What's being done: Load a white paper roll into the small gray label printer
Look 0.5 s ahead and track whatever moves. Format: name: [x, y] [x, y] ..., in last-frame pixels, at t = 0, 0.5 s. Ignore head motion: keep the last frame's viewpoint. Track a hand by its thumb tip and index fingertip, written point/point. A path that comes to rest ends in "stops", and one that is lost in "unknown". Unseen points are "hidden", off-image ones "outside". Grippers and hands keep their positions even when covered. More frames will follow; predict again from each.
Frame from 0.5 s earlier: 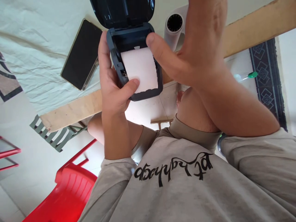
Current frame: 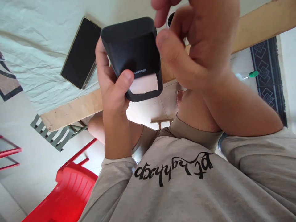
left hand: [109, 99]/[106, 36] [118, 86]/[116, 42]
right hand: [162, 23]/[144, 1] [135, 74]/[123, 25]

